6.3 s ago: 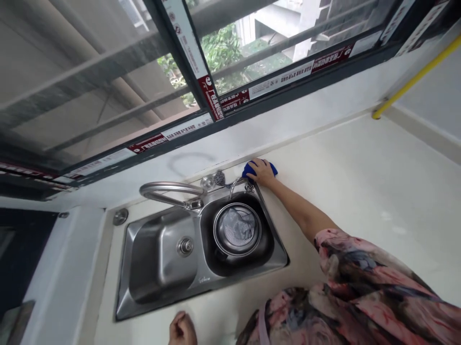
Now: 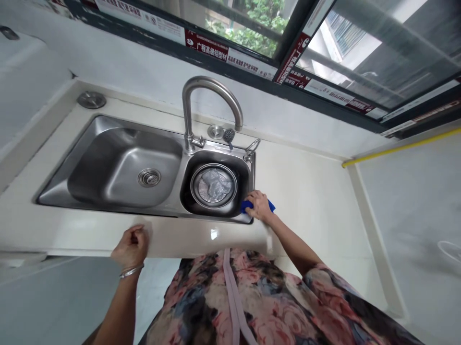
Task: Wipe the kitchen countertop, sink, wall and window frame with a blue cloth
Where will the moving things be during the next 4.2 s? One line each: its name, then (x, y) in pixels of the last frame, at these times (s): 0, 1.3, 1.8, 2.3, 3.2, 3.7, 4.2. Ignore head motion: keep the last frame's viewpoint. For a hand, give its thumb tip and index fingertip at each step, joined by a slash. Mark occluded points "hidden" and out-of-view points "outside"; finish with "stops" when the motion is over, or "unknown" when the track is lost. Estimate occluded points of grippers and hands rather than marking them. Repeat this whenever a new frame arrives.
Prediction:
blue cloth: (257, 206) (254, 156) (258, 170) (262, 185) (257, 163) (260, 179) (255, 214)
right hand: (247, 206)/(245, 199) (252, 153)/(251, 145) (252, 162)/(253, 156) (253, 186)/(251, 185) (252, 160)/(252, 154) (250, 173)/(251, 169) (251, 212)/(248, 202)

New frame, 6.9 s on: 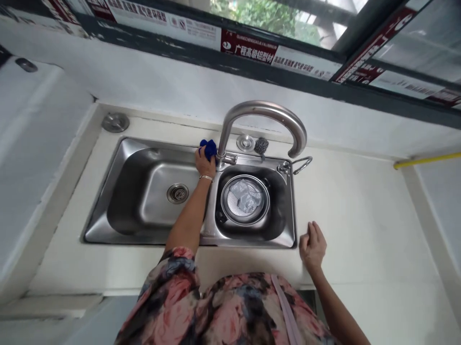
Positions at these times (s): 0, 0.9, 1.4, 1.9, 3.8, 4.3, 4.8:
blue cloth: (209, 149) (241, 176) hidden hidden (218, 174) (199, 166) (206, 172)
left hand: (211, 154)/(205, 149) (239, 165)/(239, 165) unknown

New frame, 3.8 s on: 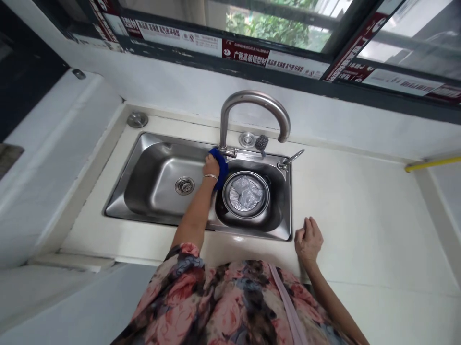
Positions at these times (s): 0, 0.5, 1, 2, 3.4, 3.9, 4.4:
blue cloth: (219, 167) (202, 157) (208, 164) (219, 176) (222, 173) (221, 172) (220, 170)
left hand: (215, 157)/(213, 158) (195, 141)/(197, 144) unknown

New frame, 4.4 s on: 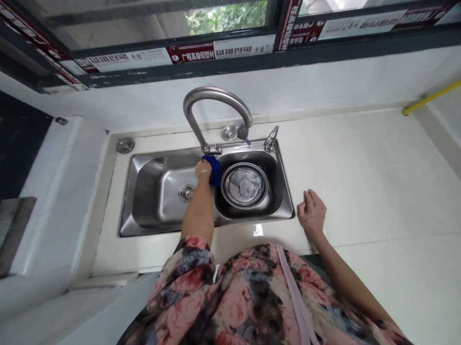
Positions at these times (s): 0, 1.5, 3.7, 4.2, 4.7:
blue cloth: (212, 171) hidden (320, 205) stops
right hand: (303, 206)/(304, 192) (303, 203)/(303, 192) (303, 212)/(307, 200) (301, 213)/(306, 199) (316, 213)/(325, 201)

